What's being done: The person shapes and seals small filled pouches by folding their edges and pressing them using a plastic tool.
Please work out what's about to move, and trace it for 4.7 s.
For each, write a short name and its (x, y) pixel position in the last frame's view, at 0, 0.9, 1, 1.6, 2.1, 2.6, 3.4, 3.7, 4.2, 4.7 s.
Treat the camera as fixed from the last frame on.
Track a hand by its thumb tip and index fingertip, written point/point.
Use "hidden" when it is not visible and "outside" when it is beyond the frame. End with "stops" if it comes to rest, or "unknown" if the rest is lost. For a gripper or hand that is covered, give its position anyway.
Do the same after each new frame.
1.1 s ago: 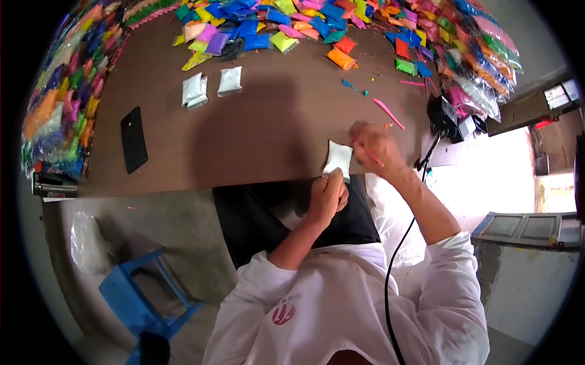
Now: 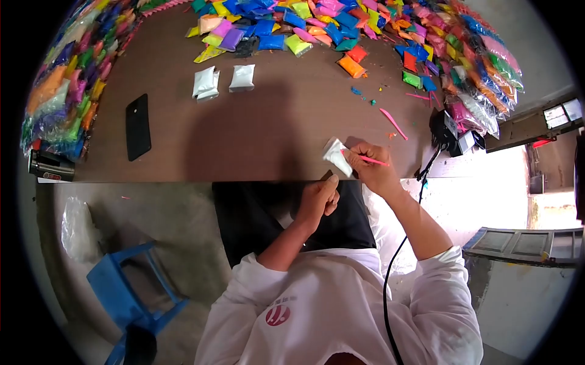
small white filled pouch: (337, 157) (338, 166) (338, 166) (340, 166) (340, 166) (340, 165) (345, 164) (335, 175) (352, 181) (353, 194)
pink plastic sculpting tool: (367, 159) (378, 156) (373, 170) (369, 161) (372, 166) (374, 172) (381, 161) (374, 164) (394, 155) (386, 178)
left hand: (335, 177)/(326, 200) (339, 170)/(333, 202) (338, 170)/(332, 202) (341, 173)/(331, 200) (342, 171)/(331, 197) (341, 173)/(334, 198) (335, 176)/(339, 203) (327, 175)/(341, 193) (338, 179)/(343, 191) (352, 198)/(356, 204)
right hand: (348, 157)/(354, 163) (364, 155)/(369, 156) (359, 156)/(363, 158) (360, 157)/(364, 156) (358, 159)/(362, 160) (359, 162)/(363, 164) (359, 160)/(363, 160) (349, 173)/(351, 171) (374, 154)/(368, 159) (364, 175)/(360, 179)

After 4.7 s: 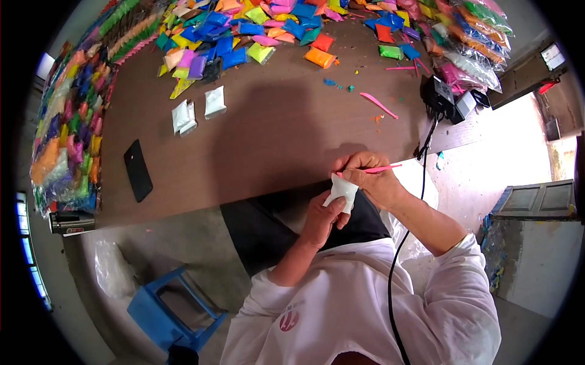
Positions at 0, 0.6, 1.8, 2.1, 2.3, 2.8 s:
small white filled pouch: (341, 193) (329, 191) (329, 199) stops
pink plastic sculpting tool: (371, 170) (374, 164) (380, 183) (381, 183) (379, 186) (380, 181)
left hand: (341, 198)/(348, 202) (332, 194)/(337, 203) (330, 194)/(339, 192) (330, 194)/(343, 201) (331, 194)/(342, 200) (333, 195)/(344, 195)
right hand: (346, 172)/(344, 177) (348, 169)/(346, 175) (349, 182)/(349, 197) (349, 184)/(350, 198) (347, 187)/(349, 198) (349, 186)/(346, 195)

